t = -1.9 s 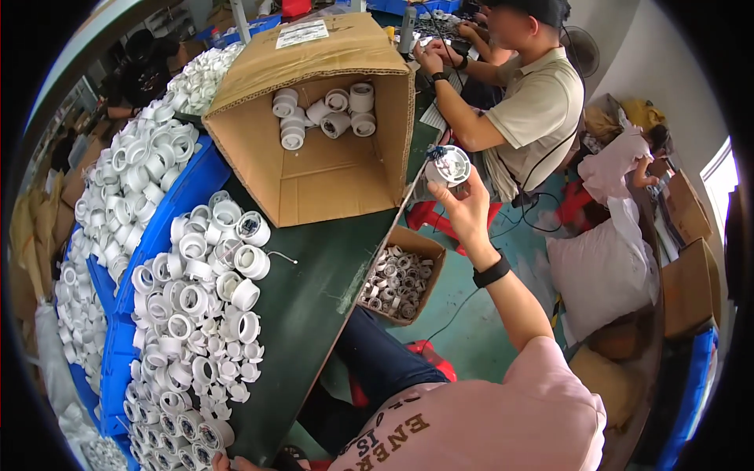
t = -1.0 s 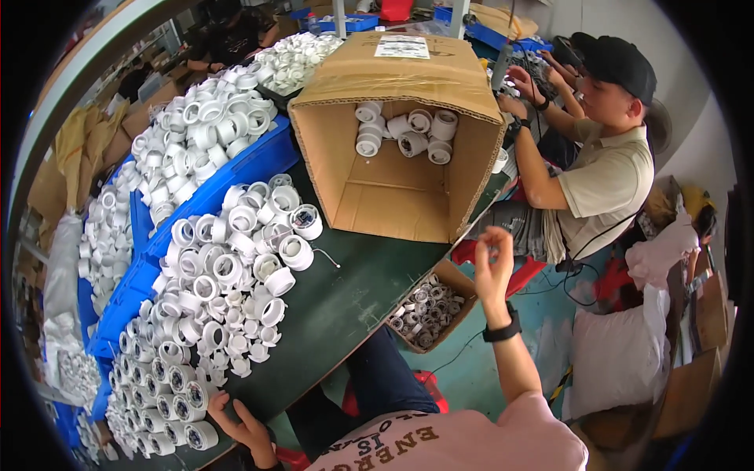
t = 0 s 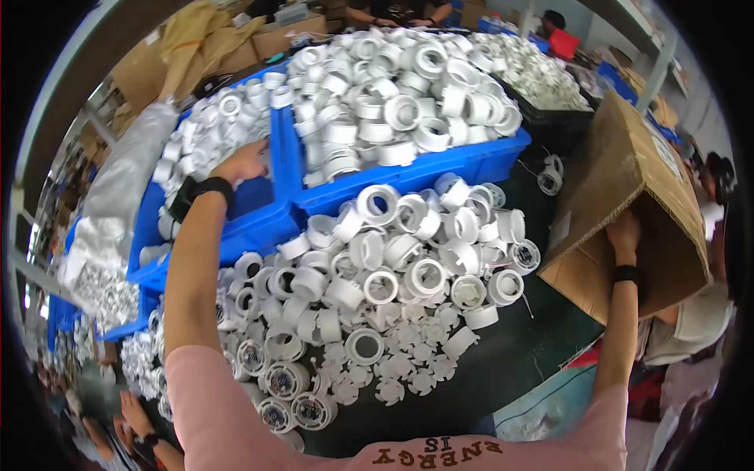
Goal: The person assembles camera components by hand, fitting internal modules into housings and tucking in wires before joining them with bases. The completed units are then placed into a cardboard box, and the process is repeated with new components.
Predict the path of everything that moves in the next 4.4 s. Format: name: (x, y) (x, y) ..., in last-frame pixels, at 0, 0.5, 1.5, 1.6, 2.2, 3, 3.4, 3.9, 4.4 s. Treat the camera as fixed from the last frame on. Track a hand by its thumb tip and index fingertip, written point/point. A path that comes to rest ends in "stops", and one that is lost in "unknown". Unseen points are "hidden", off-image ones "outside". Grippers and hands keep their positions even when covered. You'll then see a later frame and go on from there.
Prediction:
white cylindrical camera module: hidden (574, 265) (470, 438) (470, 439) (451, 448) (219, 437) (227, 435) hidden hidden
white housing with bracket: hidden hidden (444, 451) (446, 452) (425, 449) (228, 438) (231, 437) hidden hidden
white cylindrical camera module: hidden hidden hidden hidden hidden hidden (590, 255) (564, 292) (523, 298)
left hand: (264, 172)/(267, 150) (250, 160)/(244, 155) (438, 456)/(448, 427) (443, 459)/(450, 428) outside/(406, 429) (210, 428)/(216, 429) (182, 317)/(170, 309) (210, 200)/(200, 188) (182, 170)/(174, 142)
right hand: (608, 215)/(617, 210) (599, 253)/(581, 244) (482, 470)/(493, 434) outside/(492, 434) outside/(467, 433) (571, 211)/(585, 191) (585, 241)/(583, 222) (597, 278)/(570, 265) (533, 320)/(561, 274)

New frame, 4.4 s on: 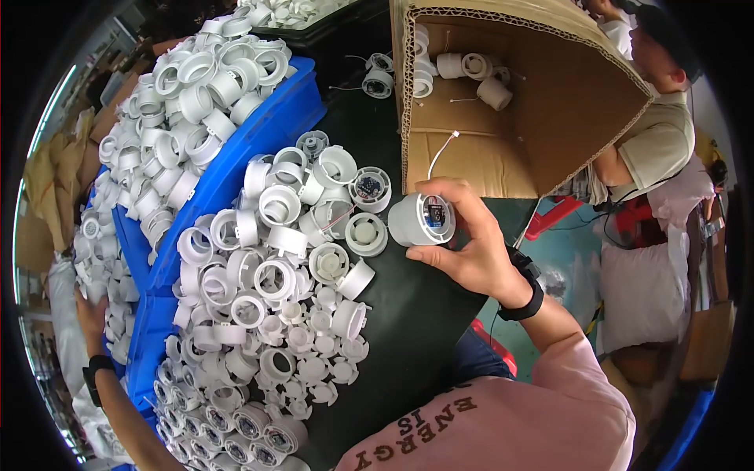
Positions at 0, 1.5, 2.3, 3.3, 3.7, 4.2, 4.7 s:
white cylindrical camera module: (422, 219) (342, 404) outside hidden hidden hidden hidden
white housing with bracket: hidden (320, 409) outside hidden hidden hidden hidden
white cylindrical camera module: hidden hidden hidden (434, 165) (409, 375) (408, 465) (401, 457)
white housing with bracket: hidden hidden hidden hidden (275, 397) (380, 464) (379, 462)
left hand: (98, 300)/(79, 284) (381, 454)/(321, 438) outside (125, 308)/(112, 306) (224, 414)/(234, 364) outside/(343, 437) (341, 470)/(348, 432)
right hand: (415, 257)/(420, 187) (409, 462)/(379, 459) (411, 77)/(422, 65) (435, 187)/(434, 143) (435, 403)/(406, 328) (426, 467)/(397, 464) (420, 468)/(385, 464)

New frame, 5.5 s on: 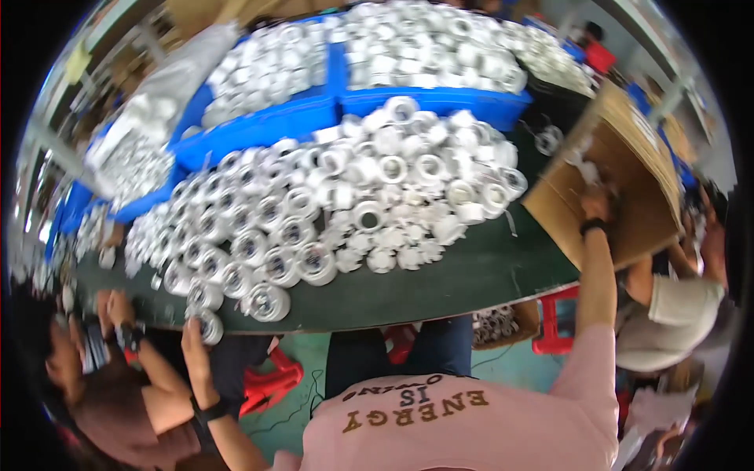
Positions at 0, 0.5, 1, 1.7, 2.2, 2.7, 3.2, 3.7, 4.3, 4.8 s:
white cylindrical camera module: hidden (530, 215) (510, 252) (509, 252) (498, 249) (493, 244) (494, 243) (495, 239) (431, 249) (435, 281)
white housing with bracket: hidden hidden hidden hidden hidden hidden (282, 87) (351, 134) (396, 223) (398, 275)
white housing with bracket: hidden hidden hidden hidden hidden hidden hidden (322, 112) (285, 148) (285, 148)
left hand: (189, 322)/(196, 318) (173, 270)/(165, 265) (256, 108)/(265, 87) (281, 104)/(272, 109) (284, 119)/(268, 128) (287, 116)/(275, 125) (274, 85)/(264, 101) (339, 137)/(325, 150) (395, 246)/(385, 249) (389, 291)/(375, 235)
right hand: (583, 188)/(588, 187) (544, 203)/(540, 196) (523, 244)/(526, 231) (517, 238)/(520, 228) (508, 240)/(511, 231) (502, 236)/(505, 227) (502, 236)/(505, 225) (502, 239)/(508, 218) (437, 280)/(466, 221) (430, 316)/(440, 247)

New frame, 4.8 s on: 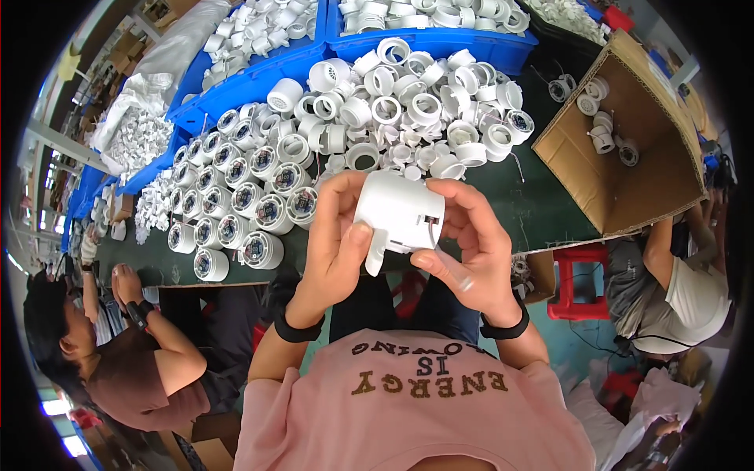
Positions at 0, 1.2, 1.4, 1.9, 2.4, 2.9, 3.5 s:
white cylindrical camera module: (426, 219) (198, 299) (184, 272) (169, 264) stops
white housing with bracket: (388, 212) (200, 301) (185, 275) (176, 265) stops
white cylindrical camera module: hidden hidden hidden (612, 147) (607, 150) (598, 154) (447, 228)
white housing with bracket: hidden hidden hidden hidden hidden (285, 45) (402, 220)
left hand: (368, 225)/(360, 167) (189, 296)/(196, 289) (173, 272)/(176, 271) (269, 145)/(255, 118) (277, 79)/(282, 66) (276, 24)/(301, 29) (364, 189)/(398, 164)
right hand: (417, 257)/(433, 180) (374, 287)/(366, 252) (459, 233)/(460, 209) (599, 150)/(616, 140) (601, 156)/(617, 141) (599, 157)/(607, 152) (448, 264)/(452, 178)

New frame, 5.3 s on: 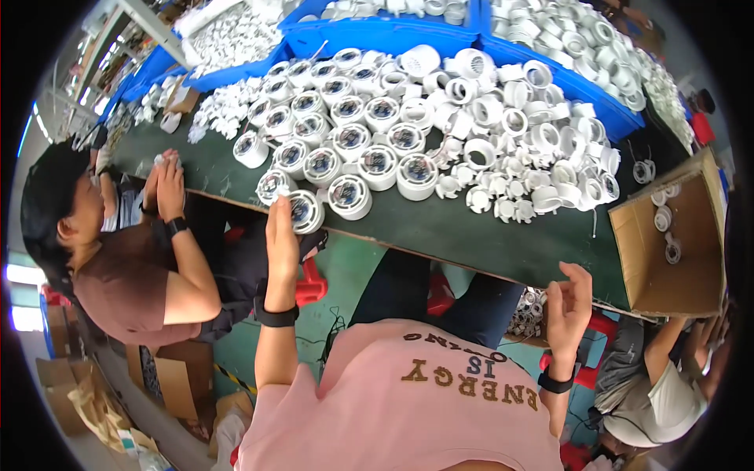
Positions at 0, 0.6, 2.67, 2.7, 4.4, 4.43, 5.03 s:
white cylindrical camera module: hidden hidden hidden hidden (637, 224) (636, 223) (595, 248)
white housing with bracket: hidden hidden (442, 0) outside (477, 21) (486, 42) (479, 65)
white housing with bracket: hidden hidden hidden hidden outside (516, 17) (532, 74)
left hand: (280, 198)/(296, 195) (282, 215)/(291, 202) (447, 15)/(438, 9) (457, 12)/(447, 5) (469, 11)/outside (478, 34)/(486, 15) (485, 56)/(482, 43)
right hand: (553, 287)/(561, 266) (536, 278)/(541, 261) (654, 252)/(662, 254) (654, 250)/(663, 251) (639, 221)/(646, 232) (637, 220)/(644, 230) (586, 250)/(606, 227)

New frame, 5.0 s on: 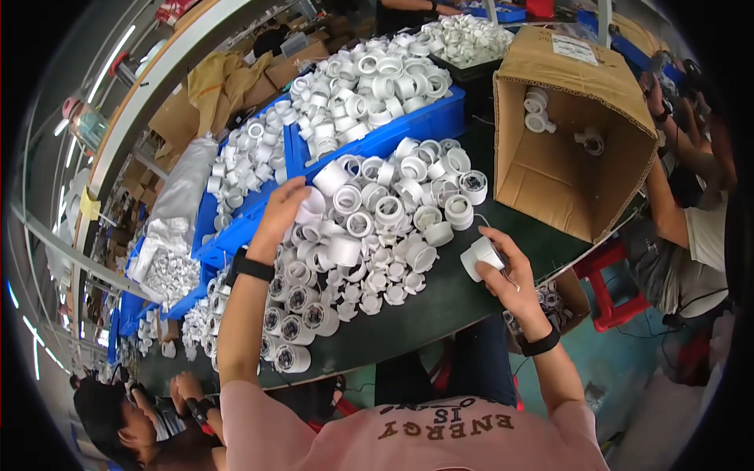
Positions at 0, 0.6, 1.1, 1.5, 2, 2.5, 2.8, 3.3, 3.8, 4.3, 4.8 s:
white cylindrical camera module: (482, 258) (373, 311) (369, 344) (369, 353) (296, 379) (254, 381) (258, 370) (258, 370) hidden hidden hidden
white housing with bracket: (309, 205) (339, 308) (353, 343) (358, 354) (301, 381) (257, 383) (264, 372) (264, 372) hidden hidden hidden
white housing with bracket: hidden hidden hidden hidden hidden hidden hidden hidden (224, 225) (231, 232) (240, 187)
left hand: (307, 195)/(304, 181) (334, 295)/(306, 252) (318, 324)/(341, 295) (330, 362)/(338, 319) (286, 381)/(286, 371) (249, 377)/(252, 379) (245, 381)/(256, 380) (222, 368)/(219, 359) (223, 221)/(211, 220) (239, 225)/(229, 228) (242, 176)/(242, 173)
right hand: (480, 265)/(484, 228) (378, 339)/(388, 276) (385, 366)/(375, 313) (381, 372)/(384, 328) (388, 371)/(374, 341) (535, 147)/(540, 142) (555, 112)/(561, 109) (553, 119)/(563, 113) (557, 155)/(560, 142) (577, 172)/(580, 160) (553, 175)/(556, 155)

